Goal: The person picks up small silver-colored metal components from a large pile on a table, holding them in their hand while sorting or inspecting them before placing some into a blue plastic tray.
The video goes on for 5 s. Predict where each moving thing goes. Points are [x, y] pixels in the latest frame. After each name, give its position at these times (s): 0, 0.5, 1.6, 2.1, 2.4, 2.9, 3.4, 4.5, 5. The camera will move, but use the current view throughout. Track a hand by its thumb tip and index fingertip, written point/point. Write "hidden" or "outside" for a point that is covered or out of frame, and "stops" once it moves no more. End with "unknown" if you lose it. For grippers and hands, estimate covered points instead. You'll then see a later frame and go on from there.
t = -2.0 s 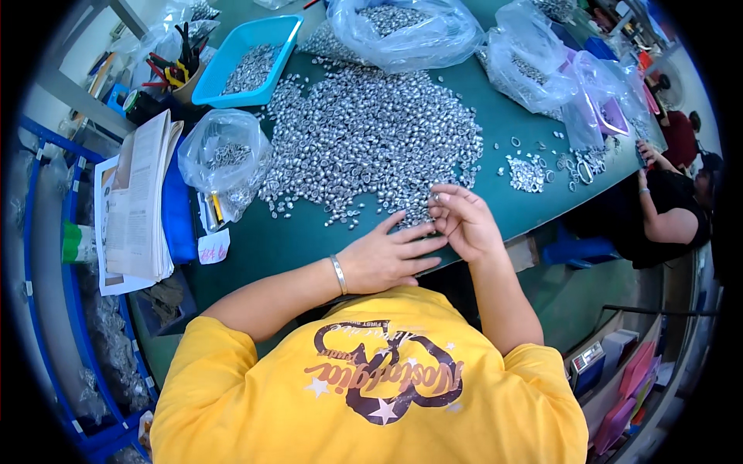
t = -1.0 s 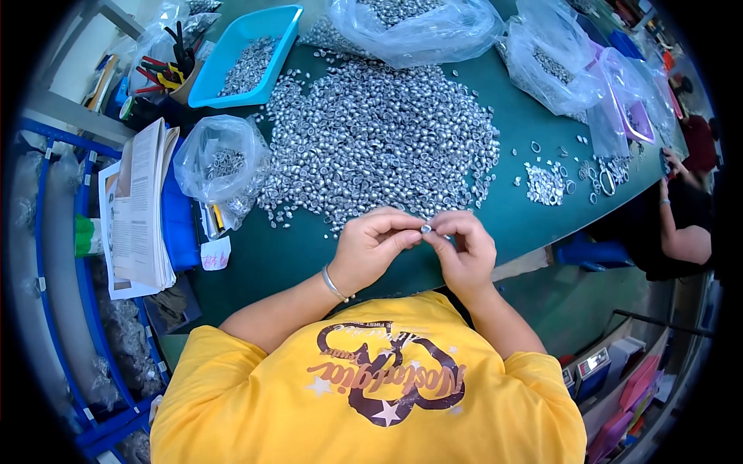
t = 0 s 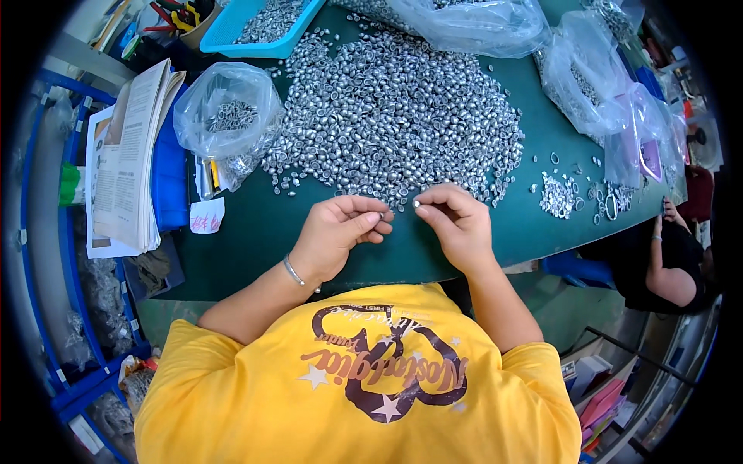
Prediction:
small silver metal cap: hidden hidden hidden [411, 194] [388, 187] hidden hidden hidden hidden
left hand: [379, 214]/[387, 206] [406, 216]/[414, 213] [362, 183]/[373, 175] [390, 199]/[397, 193] [381, 188]/[387, 182] [380, 190]/[386, 183] [352, 167]/[367, 165] [384, 195]/[390, 195] [368, 193]/[383, 182]
right hand: [423, 209]/[424, 203] [428, 220]/[437, 215] [418, 180]/[414, 173] [421, 193]/[422, 183] [421, 172]/[418, 164] [425, 180]/[420, 170] [418, 179]/[413, 170] [421, 176]/[413, 168] [414, 159]/[410, 149]

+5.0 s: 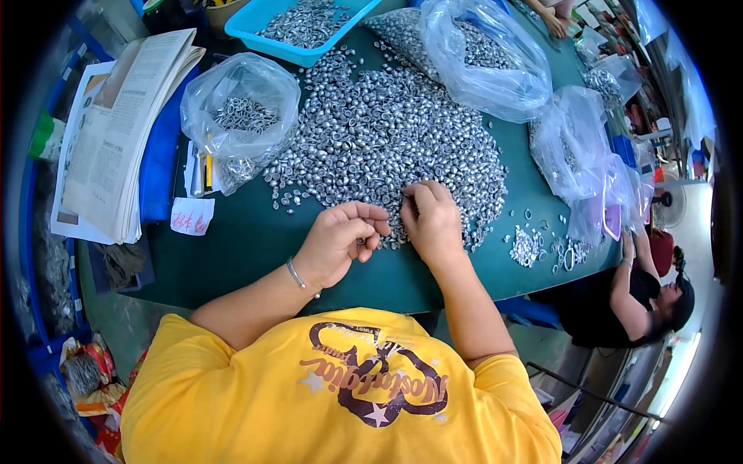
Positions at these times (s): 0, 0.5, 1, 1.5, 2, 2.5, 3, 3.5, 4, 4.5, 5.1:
handful of silver metal caps: hidden hidden hidden hidden hidden hidden hidden [366, 248] [376, 262] stops
small silver metal cap: hidden hidden hidden [401, 200] [388, 215] hidden hidden hidden hidden hidden hidden
left hand: [369, 225]/[383, 216] [381, 225]/[385, 219] [374, 218]/[381, 210] [372, 220]/[380, 209] [372, 223]/[383, 219] [365, 214]/[375, 213] [377, 222]/[387, 228] [367, 229]/[381, 230] [385, 244]/[396, 251] [384, 249]/[395, 258] [374, 235]/[393, 253]
right hand: [411, 199]/[410, 188] [410, 216]/[405, 208] [406, 189]/[407, 183] [407, 208]/[418, 198] [399, 221]/[400, 213] [407, 194]/[409, 187] [411, 194]/[413, 186] [441, 183]/[442, 178] [411, 193]/[414, 187] [423, 190]/[421, 186] [409, 232]/[407, 225]

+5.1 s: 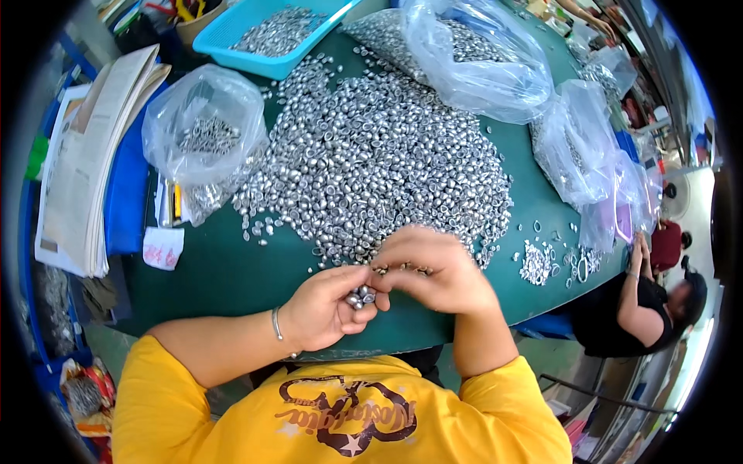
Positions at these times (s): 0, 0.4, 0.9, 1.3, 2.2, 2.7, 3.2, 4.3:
right hand: [402, 261]/[399, 253] [419, 222]/[424, 216] [435, 226]/[442, 215] [436, 237]/[431, 230] [427, 240]/[429, 234] [418, 227]/[422, 223] [434, 214]/[431, 206] [419, 237]/[414, 225]

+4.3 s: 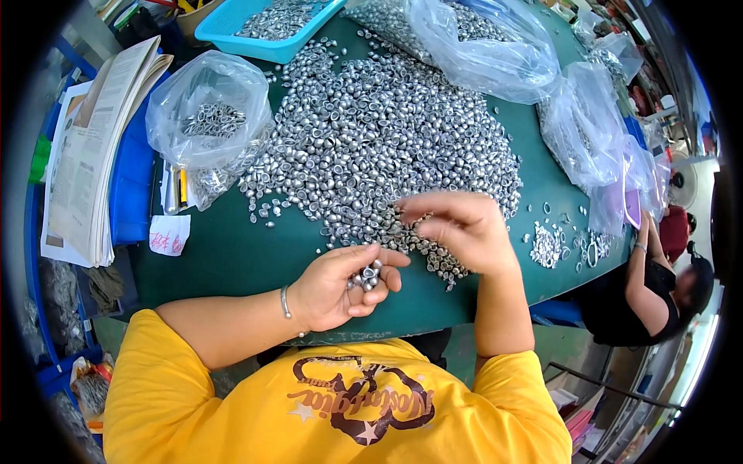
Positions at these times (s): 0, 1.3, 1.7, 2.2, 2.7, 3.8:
right hand: [428, 215]/[422, 203] [453, 209]/[451, 206] [435, 181]/[433, 173] [441, 197]/[456, 176] [428, 156]/[426, 146] [428, 156]/[429, 150]

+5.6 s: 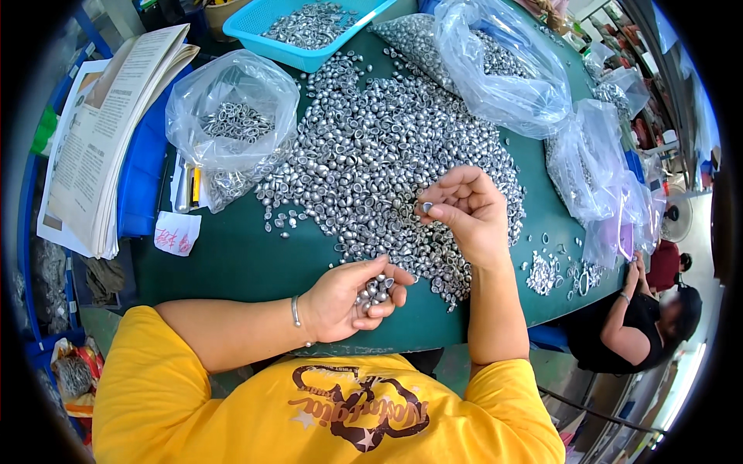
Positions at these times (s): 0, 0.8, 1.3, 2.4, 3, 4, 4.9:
right hand: [433, 205]/[440, 182] [414, 201]/[406, 187] [399, 234]/[393, 227] [384, 217]/[380, 210] [412, 224]/[412, 214] [402, 236]/[398, 232] [396, 208]/[390, 196]

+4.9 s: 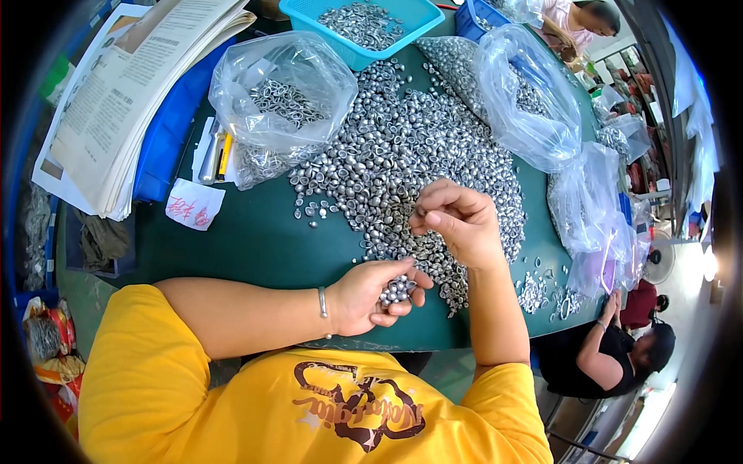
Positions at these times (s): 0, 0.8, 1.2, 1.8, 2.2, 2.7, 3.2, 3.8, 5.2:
small silver metal cap: hidden hidden hidden [407, 208] [434, 221] [402, 273] hidden hidden hidden
small silver metal cap: hidden hidden hidden hidden hidden hidden [390, 206] [419, 247] hidden
right hand: [426, 215]/[424, 203] [390, 210]/[387, 201] [413, 205]/[408, 198] [417, 210]/[410, 200] [434, 226]/[448, 210] [434, 254]/[441, 249] [402, 216]/[403, 209] [430, 246]/[429, 244] [374, 197]/[368, 187]

